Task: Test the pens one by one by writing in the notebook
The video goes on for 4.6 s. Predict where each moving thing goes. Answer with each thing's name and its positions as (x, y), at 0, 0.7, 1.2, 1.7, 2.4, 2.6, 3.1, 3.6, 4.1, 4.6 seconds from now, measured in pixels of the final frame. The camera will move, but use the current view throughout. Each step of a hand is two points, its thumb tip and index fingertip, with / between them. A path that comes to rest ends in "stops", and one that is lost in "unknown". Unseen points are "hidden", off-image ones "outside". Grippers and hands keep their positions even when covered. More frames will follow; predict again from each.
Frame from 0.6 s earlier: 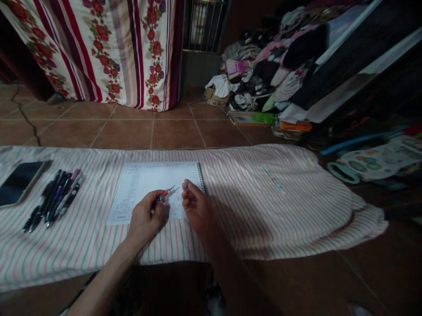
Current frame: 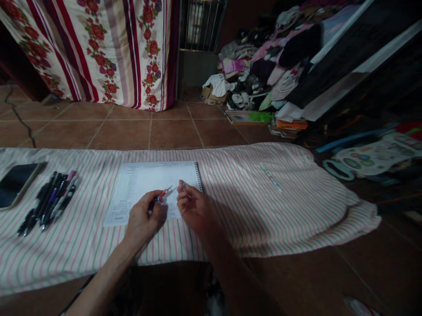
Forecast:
blue and red pen barrel: (157, 198) (160, 198) (164, 197) (169, 197) (172, 197) (173, 197) (173, 197) (171, 197) stops
left hand: (159, 202)/(163, 194) (163, 202)/(166, 194) (166, 202)/(170, 194) (169, 202)/(174, 194) (174, 202)/(178, 194) (173, 203)/(178, 195) (174, 203)/(178, 195) (172, 203)/(177, 195) (171, 203)/(176, 193) (171, 201)/(175, 190)
right hand: (184, 187)/(182, 181) (187, 185)/(185, 182) (193, 182)/(192, 180) (206, 182)/(206, 181) (208, 190)/(205, 189) (209, 191)/(204, 188) (209, 191)/(202, 187) (211, 190)/(206, 187) (200, 185)/(198, 186) (176, 195)/(175, 194)

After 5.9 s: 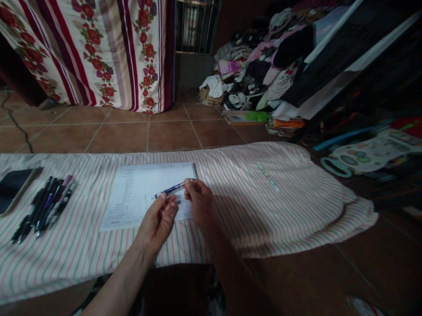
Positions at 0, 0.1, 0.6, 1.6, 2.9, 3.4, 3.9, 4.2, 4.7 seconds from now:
blue and red pen barrel: (170, 190) (168, 192) (154, 191) (154, 193) (153, 193) (151, 193) (149, 192) stops
left hand: (167, 197)/(168, 194) (169, 196)/(170, 192) (157, 192)/(160, 186) (159, 195)/(159, 190) (157, 194)/(158, 189) (155, 194)/(156, 188) (153, 193)/(154, 186) stops
right hand: (186, 180)/(186, 187) (182, 182)/(182, 188) (173, 188)/(175, 183) (177, 184)/(177, 185) (192, 178)/(190, 177) (217, 179)/(215, 179) (192, 194)/(191, 195) (189, 194)/(190, 194) (201, 184)/(198, 184)

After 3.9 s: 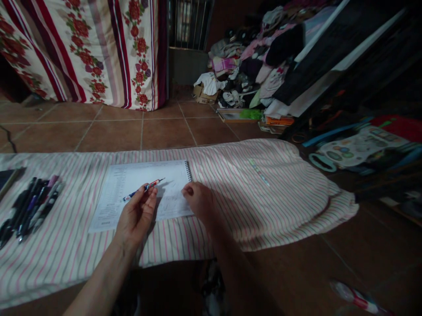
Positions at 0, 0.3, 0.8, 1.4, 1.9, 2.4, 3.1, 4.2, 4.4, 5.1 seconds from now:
right hand: (185, 191)/(184, 192) (182, 191)/(183, 191) (193, 181)/(191, 181) (192, 182)/(190, 180) (169, 184)/(169, 180) (167, 181)/(166, 180) (169, 180)/(167, 181) (177, 175)/(175, 177) (178, 174)/(176, 177) (187, 171)/(184, 174)

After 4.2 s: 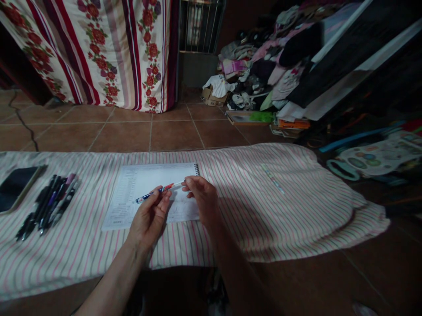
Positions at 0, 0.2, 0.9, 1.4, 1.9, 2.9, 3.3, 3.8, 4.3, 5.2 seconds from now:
blue and red pen barrel: (154, 192) (154, 193) (153, 193) (150, 194) (144, 194) (132, 202) (125, 204) (124, 205) (122, 210) (123, 209)
thin white ink refill: (178, 184) (179, 183) (182, 183) (183, 182) (183, 182) (187, 181) (187, 181) (186, 181) (184, 181) (180, 182)
left hand: (159, 194)/(160, 189) (159, 194)/(159, 189) (157, 195)/(159, 188) (154, 195)/(156, 189) (148, 194)/(150, 189) (136, 200)/(144, 196) (128, 200)/(139, 194) (127, 202)/(139, 196) (135, 203)/(141, 194) (156, 203)/(159, 195)
right hand: (187, 179)/(185, 180) (189, 177)/(187, 180) (198, 175)/(194, 178) (204, 175)/(200, 177) (206, 174)/(202, 176) (204, 175)/(200, 177) (203, 174)/(200, 177) (203, 174)/(200, 176) (201, 175)/(198, 177) (196, 175)/(194, 177)

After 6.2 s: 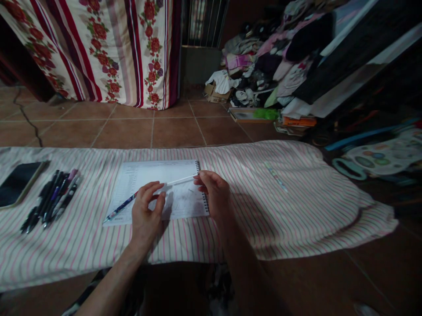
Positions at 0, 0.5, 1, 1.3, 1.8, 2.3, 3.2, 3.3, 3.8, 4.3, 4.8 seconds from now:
thin white ink refill: (182, 180) (178, 184) (173, 190) (172, 189) (172, 191) (175, 190) (182, 193) (182, 193) (177, 191) (180, 191) (182, 190)
left hand: (167, 194)/(166, 187) (169, 197)/(173, 185) (170, 197)/(176, 185) (170, 196)/(176, 189) (170, 197)/(175, 193) (171, 196)/(173, 193) (181, 198)/(182, 193) (181, 199)/(181, 192) (175, 196)/(176, 194) (178, 196)/(179, 195) (180, 197)/(181, 196)
right hand: (202, 171)/(199, 174) (196, 174)/(193, 177) (186, 177)/(184, 182) (184, 179)/(182, 183) (185, 179)/(180, 183) (199, 177)/(197, 179) (184, 187)/(184, 193) (184, 186)/(184, 193) (197, 183)/(195, 187) (207, 186)/(205, 185) (211, 182)/(207, 183)

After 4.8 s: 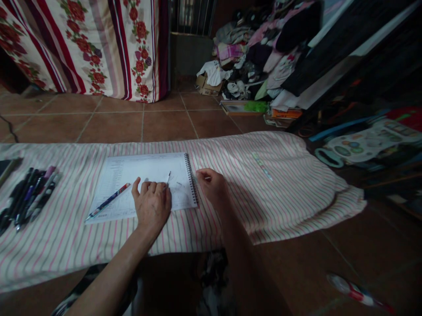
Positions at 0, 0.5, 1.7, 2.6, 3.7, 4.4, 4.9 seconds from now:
blue and red pen barrel: (109, 200) (109, 200) (122, 194) (124, 188) (119, 189) (140, 185) (155, 181)
thin white ink refill: (167, 183) (154, 183) stops
left hand: (167, 190)/(168, 188) (160, 189)/(160, 187) (126, 201)/(133, 190) (124, 188)/(125, 187) (114, 183)/(115, 184) (138, 189)/(138, 183) (146, 207)/(148, 205)
right hand: (198, 173)/(196, 175) (189, 178)/(187, 176) (139, 190)/(137, 184) (136, 188)/(138, 178) (160, 178)/(159, 176) (150, 187)/(149, 184) (170, 171)/(171, 174)

